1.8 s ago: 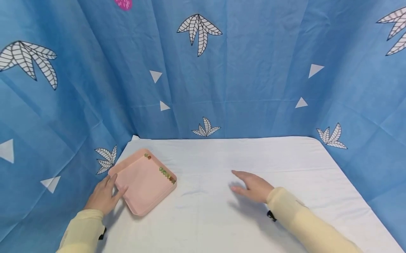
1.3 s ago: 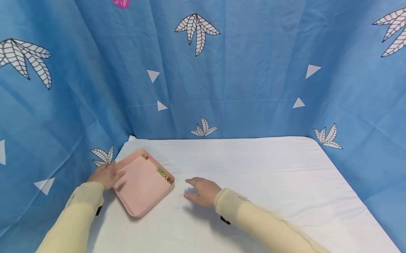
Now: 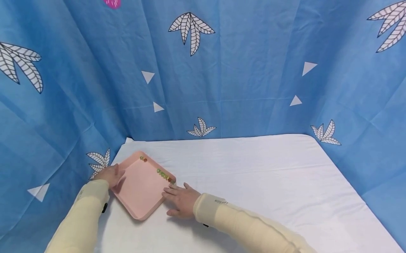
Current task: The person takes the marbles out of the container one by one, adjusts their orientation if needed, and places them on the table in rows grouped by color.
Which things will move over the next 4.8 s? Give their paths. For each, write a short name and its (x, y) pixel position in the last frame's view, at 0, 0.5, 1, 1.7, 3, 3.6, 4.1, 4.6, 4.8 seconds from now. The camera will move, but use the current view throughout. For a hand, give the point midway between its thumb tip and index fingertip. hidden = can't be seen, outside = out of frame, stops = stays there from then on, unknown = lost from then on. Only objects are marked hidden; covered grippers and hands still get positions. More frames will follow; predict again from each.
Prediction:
pink plastic tray: (141, 185) (154, 181) (175, 176) (206, 168) (218, 160) stops
left hand: (116, 169) (126, 166) (145, 166) (175, 167) (191, 170) stops
right hand: (161, 205) (176, 192) (200, 175) (230, 158) (242, 152) unknown

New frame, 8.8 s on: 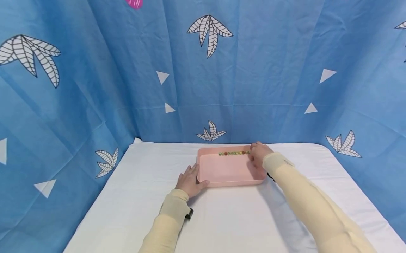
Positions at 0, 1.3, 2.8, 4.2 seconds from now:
green glass marble: hidden (239, 174) (210, 202) (211, 204)
right hand: (251, 163) (237, 177) (207, 205) (212, 185)

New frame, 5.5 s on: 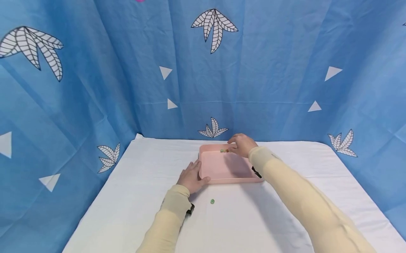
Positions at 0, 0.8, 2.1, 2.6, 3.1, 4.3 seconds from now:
right hand: (225, 147) (220, 150) (220, 153) (221, 153) (219, 154) (218, 156)

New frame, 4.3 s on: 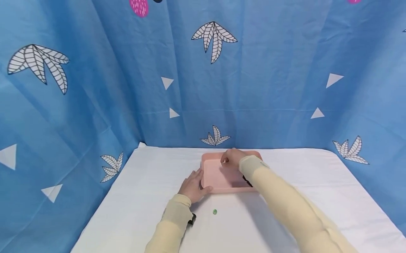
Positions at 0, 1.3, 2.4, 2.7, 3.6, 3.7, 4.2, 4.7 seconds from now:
blue-green glass marble: (223, 162) (233, 195) (225, 208) stops
right hand: (220, 164) (229, 197) (221, 212) stops

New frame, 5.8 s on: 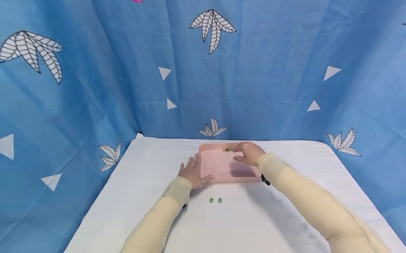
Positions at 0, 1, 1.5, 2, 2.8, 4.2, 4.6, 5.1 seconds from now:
green glass marble: (230, 150) (230, 150) hidden hidden hidden (231, 156) (233, 173) (231, 194)
right hand: (231, 156) (228, 148) (229, 150) (228, 153) (228, 155) (228, 159) (231, 174) (229, 196)

